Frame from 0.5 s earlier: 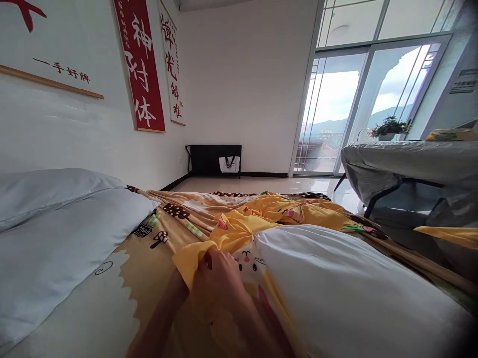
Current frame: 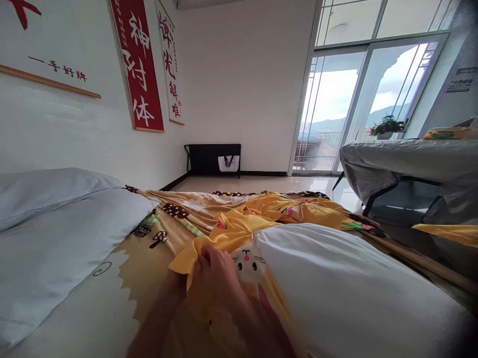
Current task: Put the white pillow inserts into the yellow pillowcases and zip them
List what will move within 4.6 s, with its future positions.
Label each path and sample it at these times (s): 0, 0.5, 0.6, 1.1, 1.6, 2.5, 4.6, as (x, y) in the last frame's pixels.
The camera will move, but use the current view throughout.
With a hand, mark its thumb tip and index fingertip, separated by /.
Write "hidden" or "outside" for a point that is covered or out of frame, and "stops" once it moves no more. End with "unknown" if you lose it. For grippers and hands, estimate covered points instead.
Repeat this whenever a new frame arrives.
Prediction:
yellow rabbit-print pillowcase: (230, 254) (219, 254) (222, 251) (234, 258) (235, 259) (239, 258) (230, 262)
right hand: (203, 259)/(201, 262) (209, 261)/(206, 269) (206, 257)/(204, 266) (200, 257)/(199, 261) (200, 260)/(200, 264) (210, 251)/(205, 252) (192, 255)/(190, 258)

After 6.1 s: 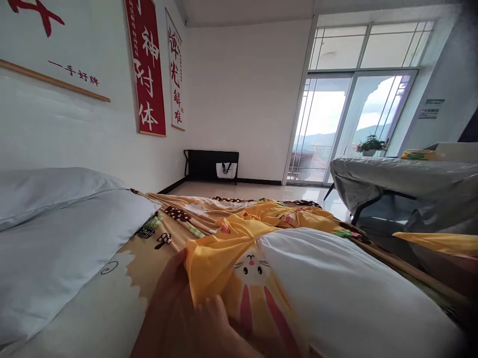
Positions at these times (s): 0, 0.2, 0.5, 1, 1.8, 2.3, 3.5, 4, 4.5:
yellow rabbit-print pillowcase: (232, 268) (228, 280) (227, 276) (225, 279) (222, 261) (207, 270) (215, 277) (221, 273) (225, 264)
left hand: (190, 247)/(199, 244) (187, 260)/(198, 253) (179, 268)/(191, 259) (174, 259)/(174, 252) (192, 248)/(193, 239) (183, 246)/(190, 242) unknown

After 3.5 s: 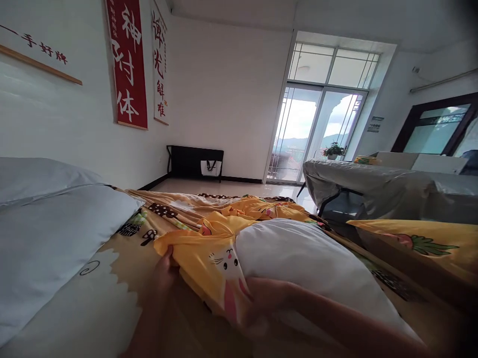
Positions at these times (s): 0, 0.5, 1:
yellow rabbit-print pillowcase: (211, 264) (214, 261) (217, 254)
right hand: (247, 326)/(243, 318) (242, 262)/(246, 268) (229, 233)/(238, 238)

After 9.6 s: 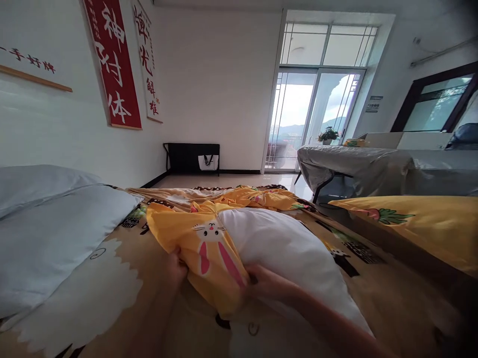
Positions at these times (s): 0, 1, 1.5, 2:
yellow rabbit-print pillowcase: (200, 247) (194, 250) (187, 272) (183, 258)
white pillow insert: (288, 257) (283, 261) (274, 262) (265, 260)
right hand: (241, 295)/(234, 287) (222, 234)/(228, 236) (239, 220)/(242, 213) (241, 216)/(242, 213)

